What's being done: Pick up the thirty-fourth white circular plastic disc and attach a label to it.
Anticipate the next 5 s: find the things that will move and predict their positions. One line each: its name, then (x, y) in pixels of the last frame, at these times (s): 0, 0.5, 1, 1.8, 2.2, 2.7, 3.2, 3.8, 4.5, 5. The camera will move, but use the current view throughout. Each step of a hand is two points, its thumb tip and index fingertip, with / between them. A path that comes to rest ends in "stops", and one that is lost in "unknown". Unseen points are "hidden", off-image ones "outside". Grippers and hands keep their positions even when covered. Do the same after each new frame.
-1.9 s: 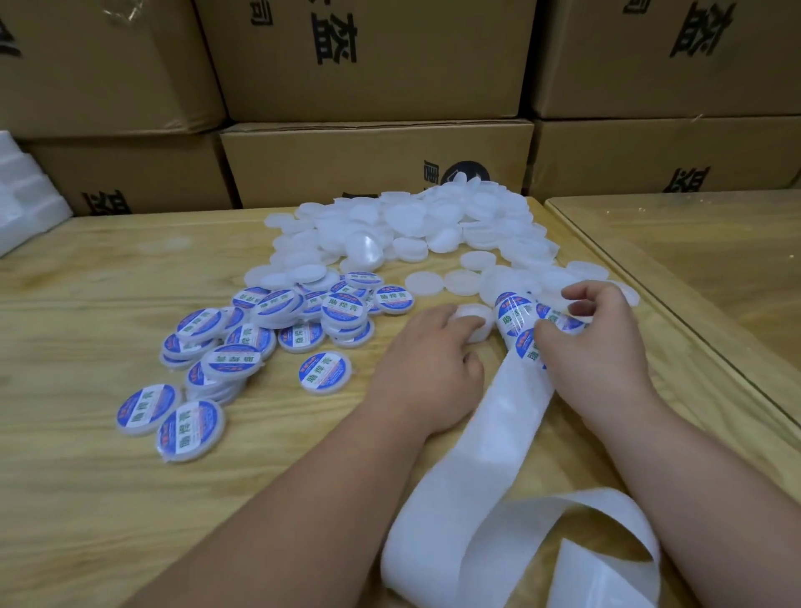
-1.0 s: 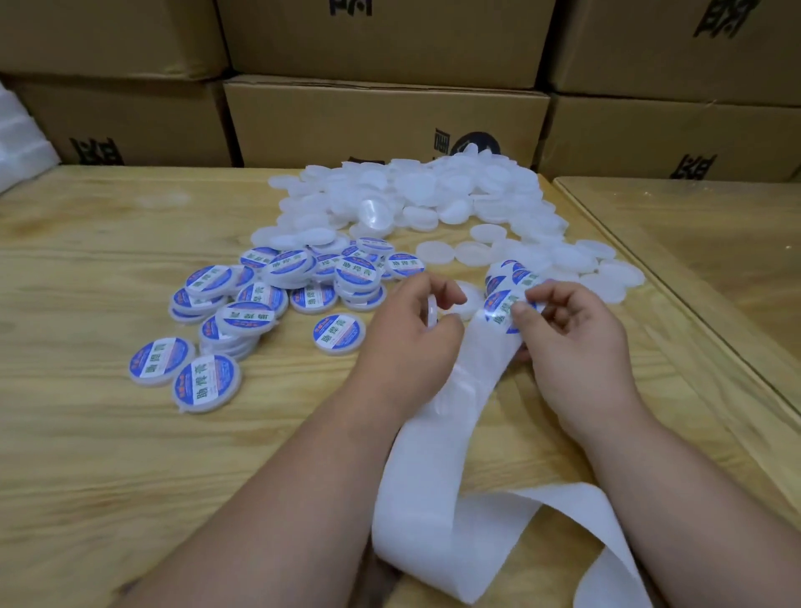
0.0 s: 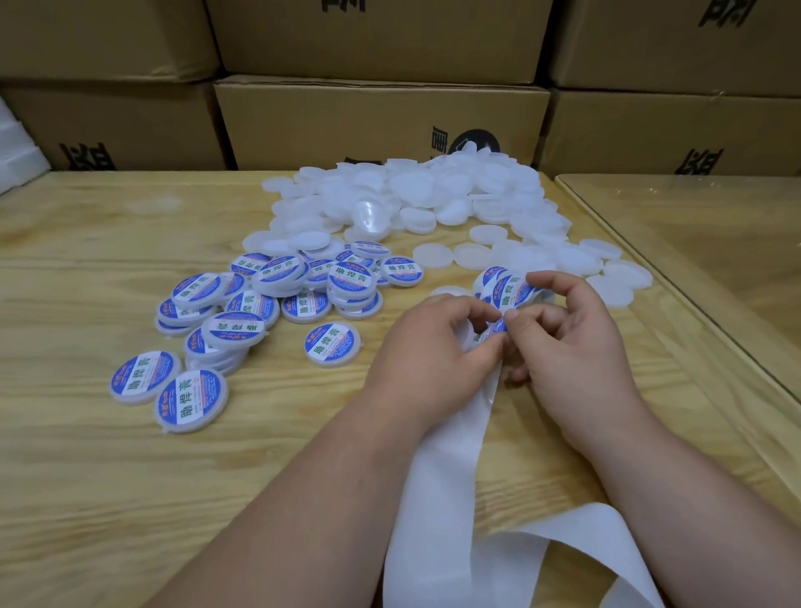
white plastic disc: (464, 333) (465, 336) (465, 337) (442, 317) (442, 318) (441, 320) (441, 321) (424, 290) (452, 294) (456, 299)
round blue and white label: (496, 328) (505, 325) (502, 329) (473, 311) (459, 284) (474, 301) (509, 288) (519, 284) (466, 306) (465, 305)
left hand: (507, 330)/(506, 317) (502, 326)/(508, 326) (504, 326)/(504, 324) (467, 305)/(488, 288) (433, 278)/(447, 260) (453, 285)/(475, 269) (436, 273)/(441, 283) (423, 293)/(426, 272) (450, 304)/(473, 267) (461, 264)/(488, 264)
right hand: (509, 315)/(523, 281) (516, 312)/(524, 281) (516, 313)/(530, 281) (526, 315)/(533, 281) (527, 311)/(553, 270) (499, 315)/(511, 264) (527, 305)/(547, 266) (541, 298)/(566, 265) (493, 307)/(513, 284) (494, 308)/(513, 286)

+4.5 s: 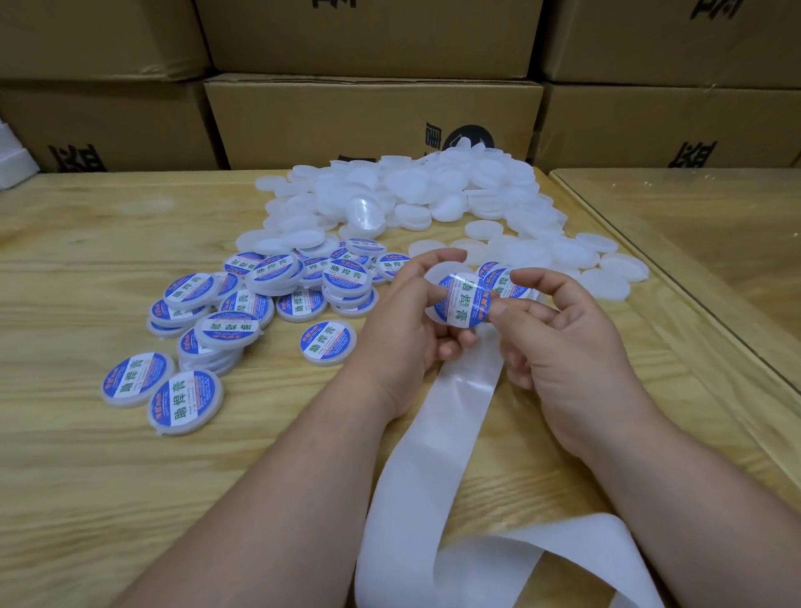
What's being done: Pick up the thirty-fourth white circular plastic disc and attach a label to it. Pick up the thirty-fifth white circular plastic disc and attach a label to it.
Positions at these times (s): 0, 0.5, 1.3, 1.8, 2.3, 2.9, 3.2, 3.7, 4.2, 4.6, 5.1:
long white label backing strip: (423, 464) (423, 464) (423, 464) (445, 461) (447, 460) (461, 461) (507, 461) (511, 460) (527, 457) (514, 456) (492, 458)
white plastic disc: (448, 287) (453, 292) (440, 287) (415, 277) (399, 287) (378, 299) stops
white plastic disc: (451, 306) (451, 306) (451, 306) (451, 306) (451, 306) (453, 303) (453, 302) (473, 314) (481, 289) (447, 300) (477, 317)
round blue and white label: (463, 300) (462, 299) (440, 287) (415, 276) (399, 285) (377, 297) stops
round blue and white label: hidden hidden hidden (518, 285) (518, 287) (521, 286) (530, 288) (532, 287) (537, 283) (528, 289) (519, 292)
left hand: (447, 299)/(469, 261) (457, 258)/(485, 257) (474, 274)/(464, 257) (387, 251)/(413, 244) (367, 266)/(289, 245) (456, 321)/(475, 279) (466, 331)/(464, 303) (478, 330)/(475, 328) (492, 310)/(477, 321) (460, 290)/(446, 307) (500, 315)/(513, 274)
right hand: (491, 302)/(510, 278) (491, 302)/(510, 280) (506, 294)/(514, 275) (555, 297)/(561, 285) (543, 296)/(548, 294) (529, 298)/(533, 293) (543, 303)/(534, 291) (546, 299)/(536, 298) (552, 295)/(545, 295) (542, 308)/(527, 306) (526, 312)/(521, 308)

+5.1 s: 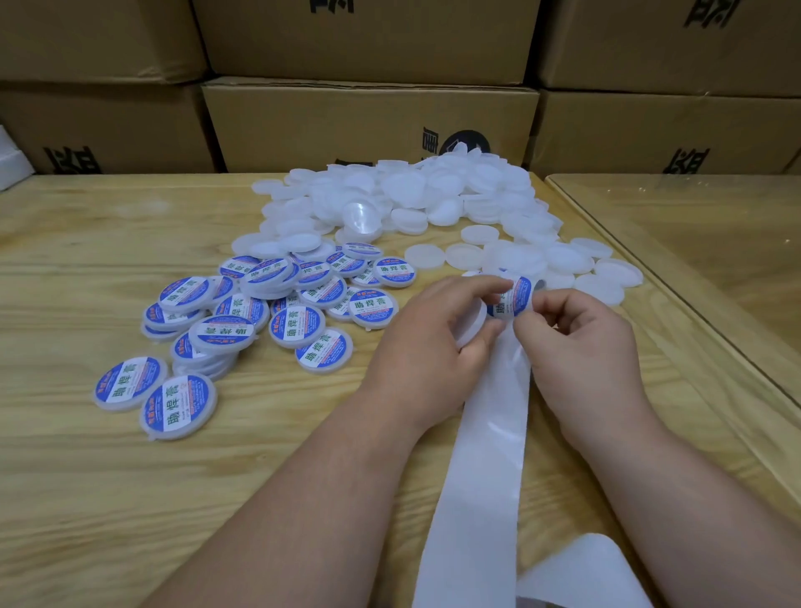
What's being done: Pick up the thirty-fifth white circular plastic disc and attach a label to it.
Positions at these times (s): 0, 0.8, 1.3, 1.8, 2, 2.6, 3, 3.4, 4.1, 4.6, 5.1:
long white label backing strip: (486, 464) (491, 465) (518, 465) (482, 463) stops
white plastic disc: (471, 323) (465, 323) (435, 303) (436, 305) (428, 301) (436, 311) (441, 318) (432, 296) (438, 300) (437, 297) (410, 282)
round blue and white label: (513, 297) (504, 298) (470, 288) (489, 304) (483, 297) (490, 293) (501, 282) (476, 290) (445, 300) (439, 297) (409, 280)
left hand: (495, 320)/(507, 280) (490, 314)/(501, 296) (447, 289)/(471, 260) (458, 300)/(482, 281) (455, 298)/(477, 282) (451, 281)/(480, 285) (431, 287)/(462, 254) (409, 255)/(452, 255) (429, 251)/(464, 259) (445, 261)/(463, 253) (445, 271)/(432, 252)
right hand: (520, 317)/(516, 314) (502, 323)/(495, 325) (529, 323)/(524, 299) (525, 306)/(539, 261) (515, 315)/(522, 263) (507, 306)/(524, 270) (524, 301)/(538, 270) (514, 307)/(522, 282) (504, 308)/(513, 303) (504, 308)/(512, 307) (523, 298)/(521, 282)

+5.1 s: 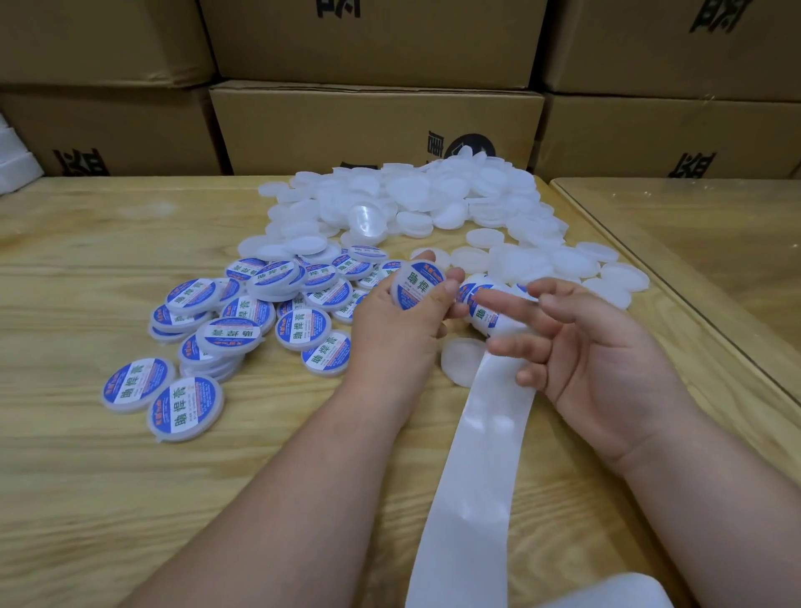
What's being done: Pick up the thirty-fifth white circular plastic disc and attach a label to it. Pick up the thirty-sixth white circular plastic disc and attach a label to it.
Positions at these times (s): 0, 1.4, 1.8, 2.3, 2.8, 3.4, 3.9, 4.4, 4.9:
long white label backing strip: (479, 470) (492, 462) (559, 461) (558, 461) (553, 461) (557, 470) (552, 471) (557, 471) (545, 464)
white plastic disc: (418, 286) hidden (372, 338) stops
white plastic disc: (464, 362) (464, 362) (480, 353) (474, 336) (405, 293) (472, 320) (467, 323) (446, 310) (434, 305)
round blue and white label: (418, 285) hidden (372, 336) stops
round blue and white label: hidden hidden hidden hidden (528, 288) (510, 304) (512, 310) (497, 308) (482, 306)
left hand: (452, 275)/(439, 256) (376, 264)/(401, 256) (509, 354)/(510, 313) (498, 336)/(492, 298) (374, 253)/(416, 258) (512, 321)/(515, 290) (508, 315)/(514, 297) (471, 294)/(490, 280) (453, 305)/(479, 277)
right hand: (530, 303)/(528, 287) (541, 312)/(550, 329) (564, 316)/(569, 334) (568, 318)/(574, 332) (555, 309)/(558, 317) (512, 321)/(513, 311) (506, 307)/(503, 310) (534, 329)/(519, 309) (565, 316)/(567, 285)

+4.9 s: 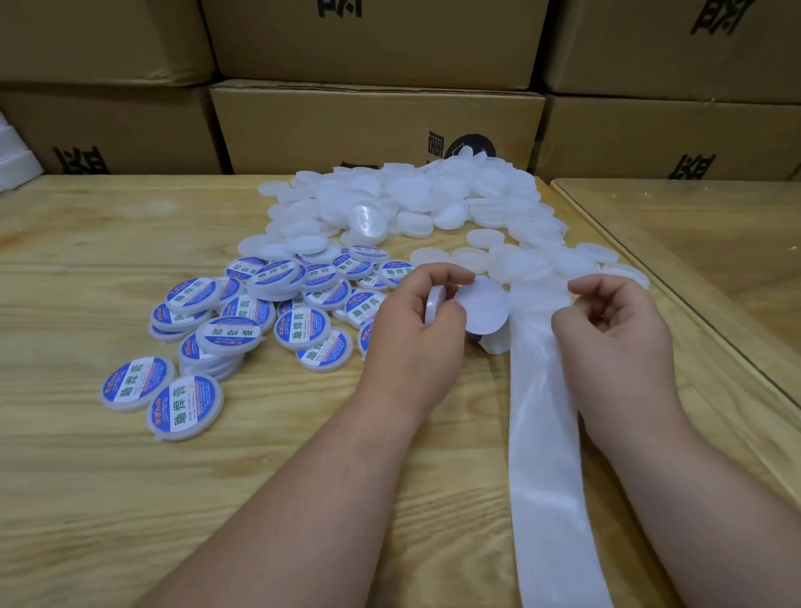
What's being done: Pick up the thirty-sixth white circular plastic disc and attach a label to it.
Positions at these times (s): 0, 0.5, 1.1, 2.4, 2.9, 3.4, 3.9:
white plastic disc: (434, 305) (434, 300) hidden (462, 309) (469, 312) (470, 313) (446, 296)
round blue and white label: (482, 306) (485, 301) (488, 305) (478, 316) (475, 315) (475, 314) (446, 296)
left hand: (453, 305)/(479, 277) (456, 304)/(479, 294) (457, 294)/(484, 290) (474, 273)/(494, 275) (482, 283)/(495, 279) (478, 278)/(501, 277) (469, 294)/(461, 261)
right hand: (565, 317)/(566, 286) (536, 318)/(513, 281) (518, 320)/(511, 288) (504, 317)/(516, 286) (510, 313)/(521, 286) (513, 315)/(523, 288) (509, 313)/(507, 295)

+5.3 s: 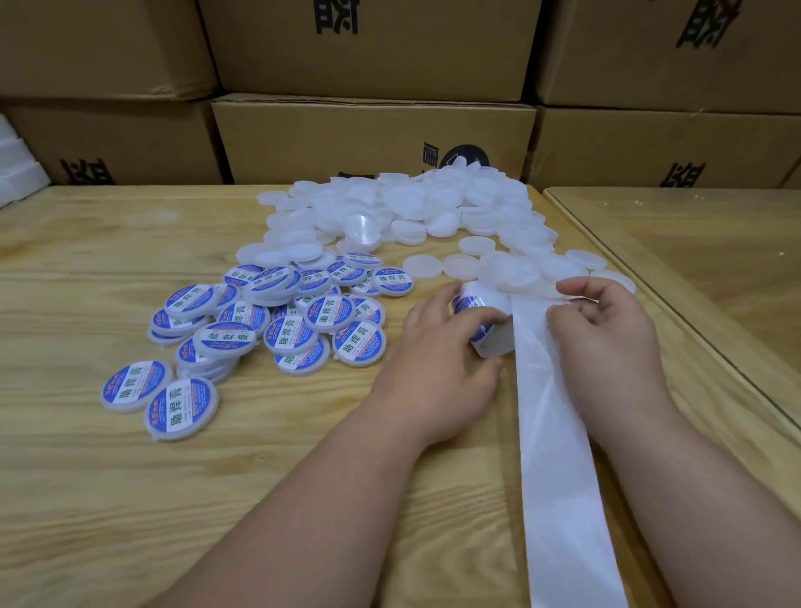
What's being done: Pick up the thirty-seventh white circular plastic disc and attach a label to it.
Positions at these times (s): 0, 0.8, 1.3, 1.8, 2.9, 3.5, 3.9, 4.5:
long white label backing strip: (556, 458) (557, 449) (534, 456) (530, 454) (529, 466) (491, 451) (525, 461) (529, 467)
left hand: (495, 359)/(508, 315) (535, 373)/(512, 295) (498, 339)/(488, 294) (492, 343)/(483, 291) (474, 358)/(485, 372) (535, 293)/(530, 235) (515, 308)/(528, 266) (488, 314)/(477, 273)
right hand: (560, 311)/(557, 286) (592, 295)/(604, 286) (536, 349)/(524, 349) (508, 331)/(532, 289) (521, 336)/(497, 342) (537, 340)/(514, 345) (547, 342)/(512, 340) (542, 342)/(562, 358)

